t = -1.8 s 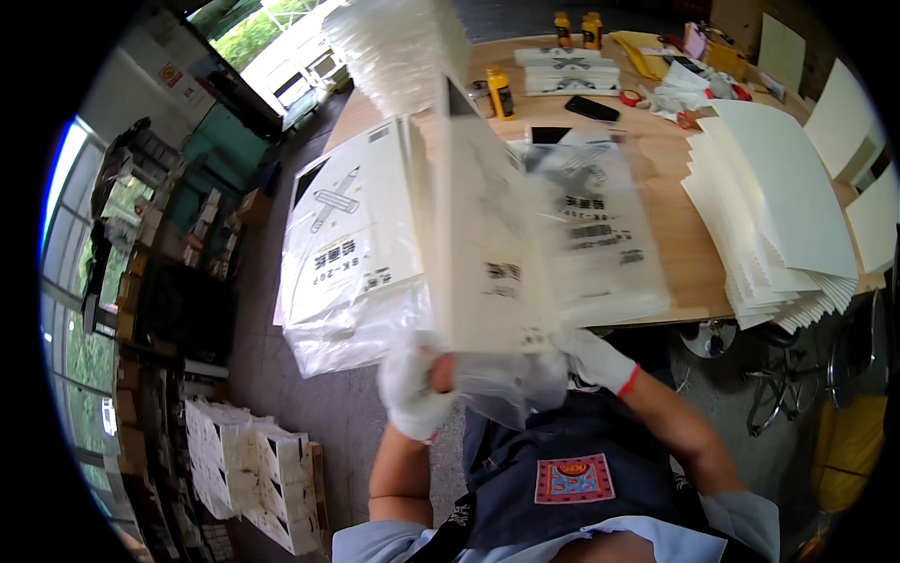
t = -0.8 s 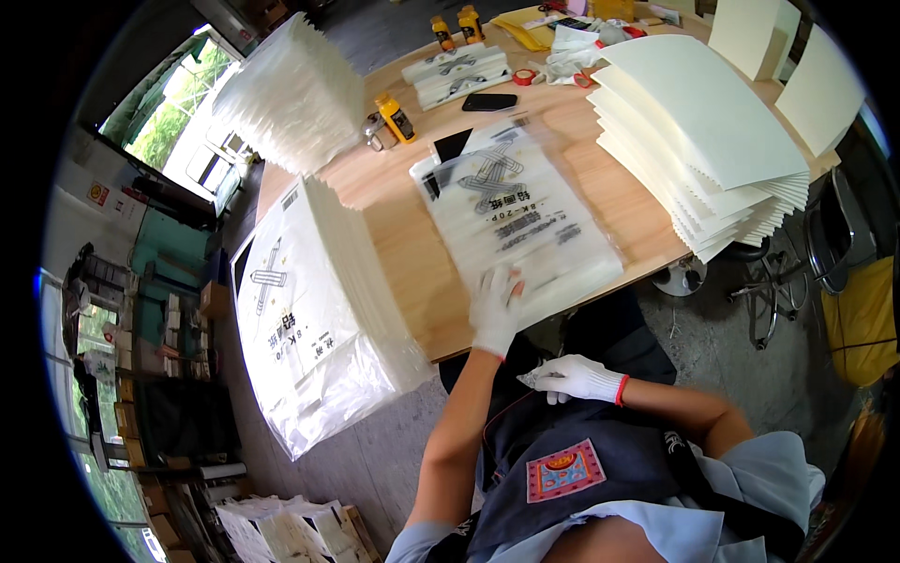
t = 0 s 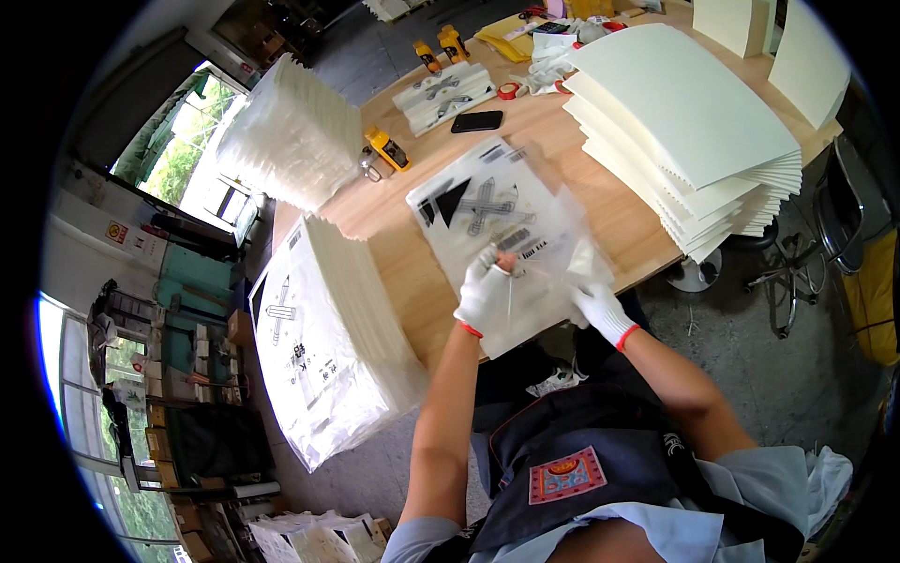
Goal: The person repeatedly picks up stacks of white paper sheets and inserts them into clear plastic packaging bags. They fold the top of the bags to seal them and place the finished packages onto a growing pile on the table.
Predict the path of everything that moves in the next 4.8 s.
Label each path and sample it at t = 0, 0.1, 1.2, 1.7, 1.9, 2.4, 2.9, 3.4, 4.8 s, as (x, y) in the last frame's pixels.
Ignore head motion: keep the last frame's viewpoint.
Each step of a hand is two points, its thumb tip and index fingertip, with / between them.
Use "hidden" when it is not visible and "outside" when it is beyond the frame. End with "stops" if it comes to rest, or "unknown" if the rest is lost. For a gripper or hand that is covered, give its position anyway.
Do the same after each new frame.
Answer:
clear printed plastic bag: (520, 239) (532, 245) (538, 234) (534, 239) (499, 232) (495, 277) (458, 302) (487, 281) (531, 327)
stack of white paper sheets: (682, 101) (682, 101) (693, 101) (683, 164) (638, 234) (622, 211) (592, 329) (585, 318) (546, 340)
left hand: (510, 258)/(511, 259) (490, 247)/(488, 246) (571, 271)/(578, 259) (610, 211)/(624, 208) (557, 236)/(567, 236) (572, 288)/(543, 227) (551, 376)/(544, 337) (596, 351)/(623, 321) (527, 452)/(521, 450)
right hand: (570, 290)/(570, 296) (596, 298)/(597, 308) (709, 193)/(704, 173) (684, 272)/(678, 239) (739, 239)/(749, 187) (659, 298)/(661, 274) (626, 340)/(639, 324) (604, 326)/(596, 312) (652, 397)/(653, 392)

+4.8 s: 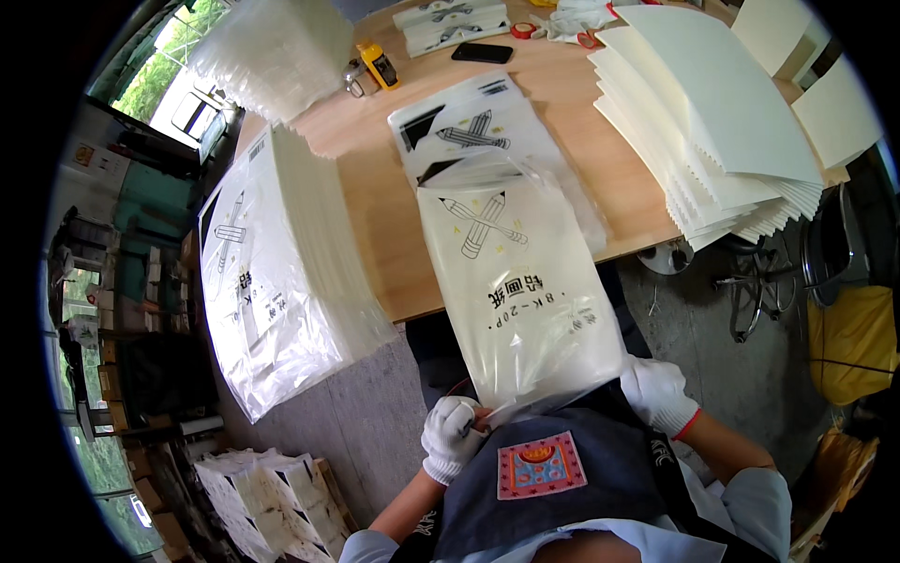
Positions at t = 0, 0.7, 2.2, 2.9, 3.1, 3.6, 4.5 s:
clear printed plastic bag: (517, 281) (503, 285) (484, 233) (530, 278) (531, 285) (509, 251) (464, 236)
stack of white paper sheets: (520, 296) (505, 290) (484, 224) (525, 264) (529, 278) (509, 236) (456, 224)
left hand: (486, 417)/(482, 415) (490, 418)/(479, 420) (515, 345)/(527, 340) (430, 276)/(429, 270) (435, 255)/(441, 264) (414, 223)/(431, 225) (428, 318)/(421, 326)
right hand: (624, 376)/(624, 370) (615, 355)/(612, 345) (541, 284)/(537, 276) (614, 310)/(598, 307) (615, 328)/(601, 324) (597, 296)/(584, 283) (538, 296)/(517, 289)

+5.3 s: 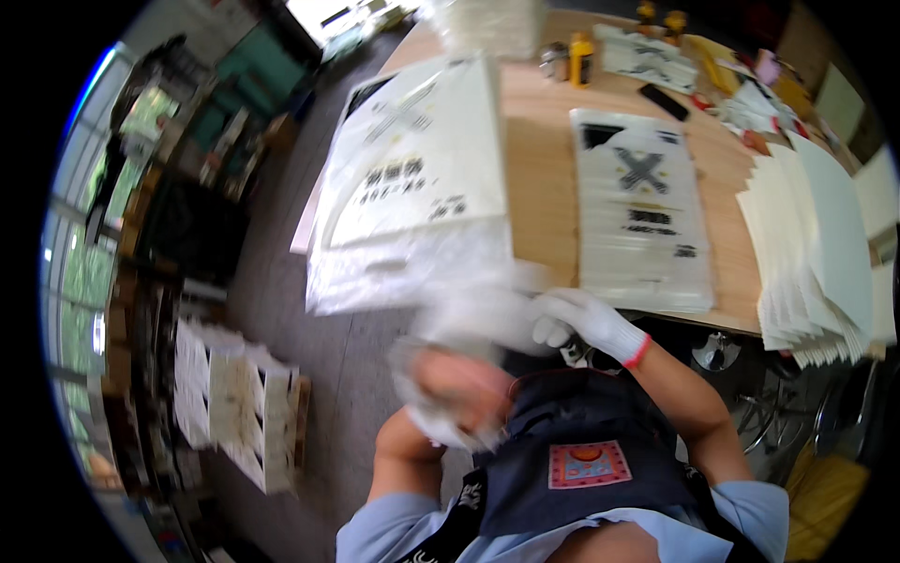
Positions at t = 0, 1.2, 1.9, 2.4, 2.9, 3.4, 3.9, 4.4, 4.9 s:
clear printed plastic bag: (644, 208) (644, 208) (644, 208) (644, 208) (653, 213) (658, 217) (669, 210) (679, 225) (686, 217)
left hand: (496, 364)/(493, 328) (730, 537)/(755, 533) (692, 326)/(691, 316) (631, 268)/(622, 267) (634, 273)/(627, 267) (638, 268)/(631, 265) (641, 246)/(637, 245) (659, 217)/(659, 207) (677, 237)/(677, 215)
right hand: (548, 295)/(540, 315) (616, 357)/(604, 368) (614, 364)/(600, 369) (629, 353)/(613, 362) (640, 332)/(623, 340) (646, 335)/(630, 342) (657, 272)/(646, 281) (672, 295)/(660, 308) (642, 268)/(641, 255)

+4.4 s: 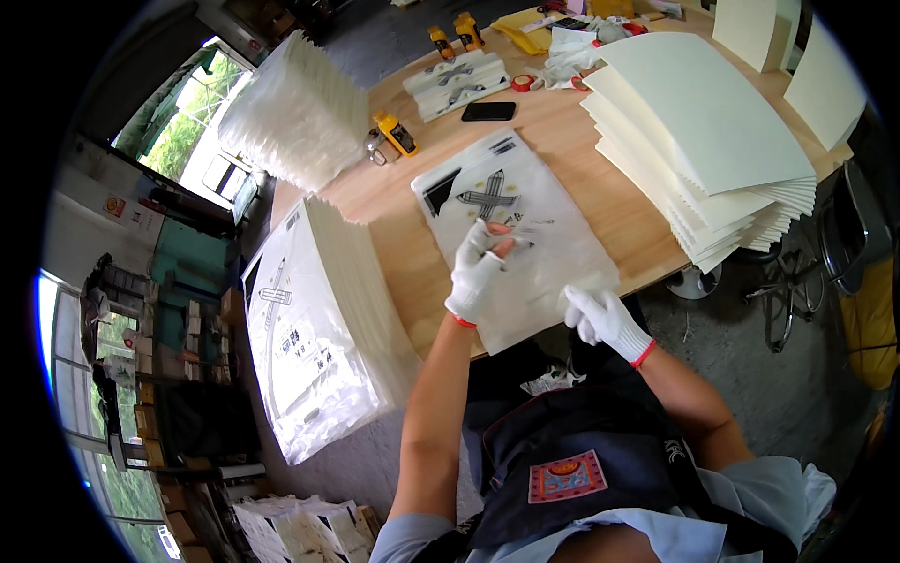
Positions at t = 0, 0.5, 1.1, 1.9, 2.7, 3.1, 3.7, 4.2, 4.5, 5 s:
clear printed plastic bag: (520, 239) (517, 231) (533, 226) (512, 238) (508, 256) (518, 241) (513, 262) (544, 346) (539, 322) (534, 339)
stack of white paper sheets: (703, 110) (703, 110) (701, 102) (653, 210) (622, 311) (559, 246) (545, 321) (549, 341) (544, 316) (538, 334)
left hand: (507, 241)/(503, 232) (516, 258)/(505, 237) (609, 267)/(602, 228) (621, 301)/(598, 240) (568, 332)/(581, 321) (616, 312)/(634, 299) (488, 367)/(484, 369) (521, 474)/(511, 474) (514, 444)/(506, 443) (515, 465)/(501, 467)
right hand: (569, 294)/(571, 309) (530, 289)/(526, 276) (723, 186)/(718, 169) (723, 277)/(700, 234) (641, 330)/(639, 325) (570, 312)/(568, 296) (610, 310)/(618, 303) (644, 433)/(653, 430) (632, 407)/(641, 407) (626, 404)/(641, 407)

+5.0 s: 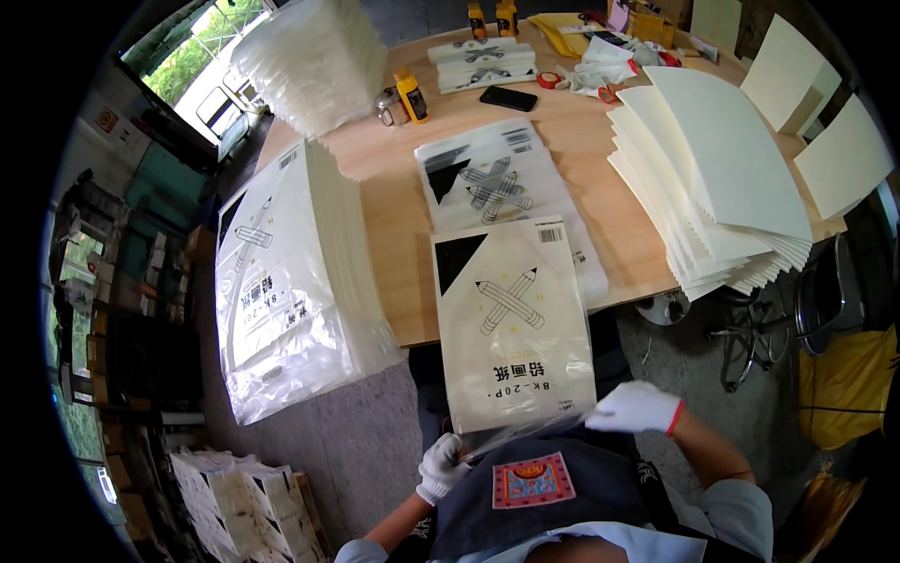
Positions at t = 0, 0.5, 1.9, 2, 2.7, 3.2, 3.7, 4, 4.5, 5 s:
clear printed plastic bag: (515, 331) (506, 290) (345, 255) (266, 253) (269, 272) stops
stack of white paper sheets: (515, 327) (506, 276) (348, 237) (268, 235) (276, 255) hidden hidden hidden hidden hidden
clear printed plastic bag: (495, 183) (495, 183) (495, 183) (495, 183) (495, 183) (526, 218) (562, 218) (577, 235) (579, 235) (597, 236)
left hand: (471, 456)/(458, 455) (424, 411)/(417, 416) (277, 375)/(284, 392) (202, 370)/(211, 381) (469, 344)/(463, 343) (534, 252)/(526, 250) (529, 227)/(528, 218) (559, 254)/(562, 247) (580, 291)/(585, 277) (592, 260)/(596, 247)
right hand: (594, 411)/(606, 417) (573, 303)/(565, 299) (446, 307)/(431, 306) (381, 282)/(376, 289) (493, 391)/(482, 386) (547, 368)/(537, 364) (573, 286)/(575, 298) (604, 317)/(608, 345) (559, 306)/(550, 292) (727, 220)/(727, 208)

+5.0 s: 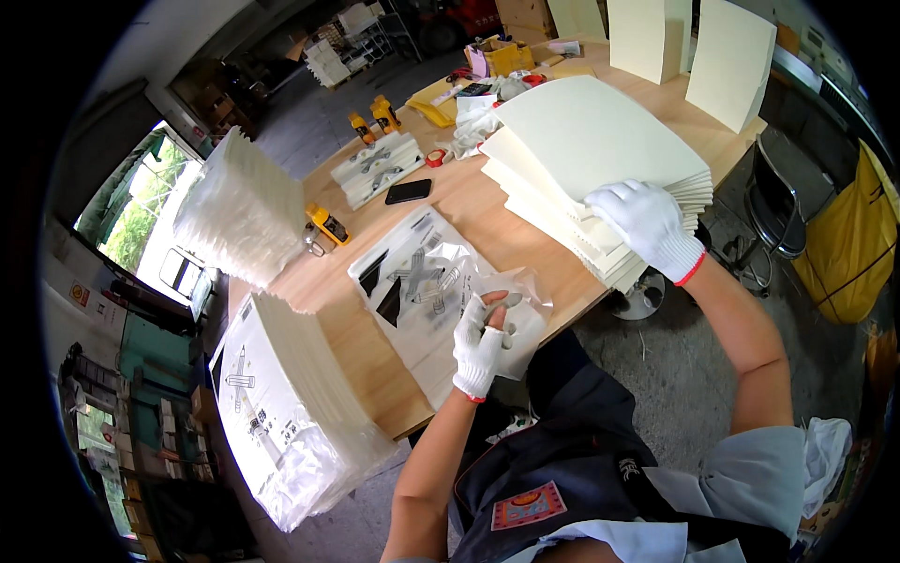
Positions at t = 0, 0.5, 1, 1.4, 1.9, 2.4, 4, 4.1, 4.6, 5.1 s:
clear printed plastic bag: (464, 298) (438, 298) (435, 313) (395, 323) (430, 307) (462, 345) (410, 337) (393, 344) (289, 403) (288, 407)
stack of white paper sheets: (602, 138) (562, 241) (554, 244) (514, 335) (478, 317) (481, 364) (405, 332) (388, 340) (278, 394) (279, 394)
left hand: (503, 309)/(505, 295) (497, 272)/(507, 267) (537, 351)/(514, 287) (461, 368)/(445, 308) (528, 372)/(541, 340) (526, 420)/(529, 400) (405, 440)/(397, 443) (390, 450)/(381, 455) (284, 496)/(279, 494) (458, 465)/(444, 459)
right hand: (606, 209)/(601, 199) (609, 299)/(609, 249) (558, 327)/(556, 306) (585, 353)/(589, 339) (505, 364)/(494, 347) (555, 360)/(550, 336) (484, 383)/(475, 384) (472, 385)/(463, 385) (347, 437)/(347, 408) (527, 422)/(520, 419)

